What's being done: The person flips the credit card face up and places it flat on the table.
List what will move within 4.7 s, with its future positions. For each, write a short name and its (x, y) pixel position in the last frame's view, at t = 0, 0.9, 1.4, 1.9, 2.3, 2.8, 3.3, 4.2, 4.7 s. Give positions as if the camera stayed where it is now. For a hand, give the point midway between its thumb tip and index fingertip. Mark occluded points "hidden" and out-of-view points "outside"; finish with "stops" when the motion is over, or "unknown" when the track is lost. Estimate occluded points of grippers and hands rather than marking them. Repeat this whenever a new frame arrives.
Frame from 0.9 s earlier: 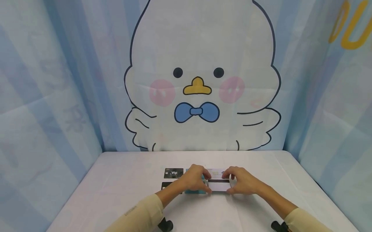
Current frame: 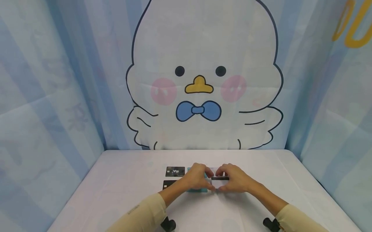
right hand: (217, 182) (219, 181) (220, 179) (220, 174) (221, 173) (221, 174) (224, 174) (226, 180) (227, 183)

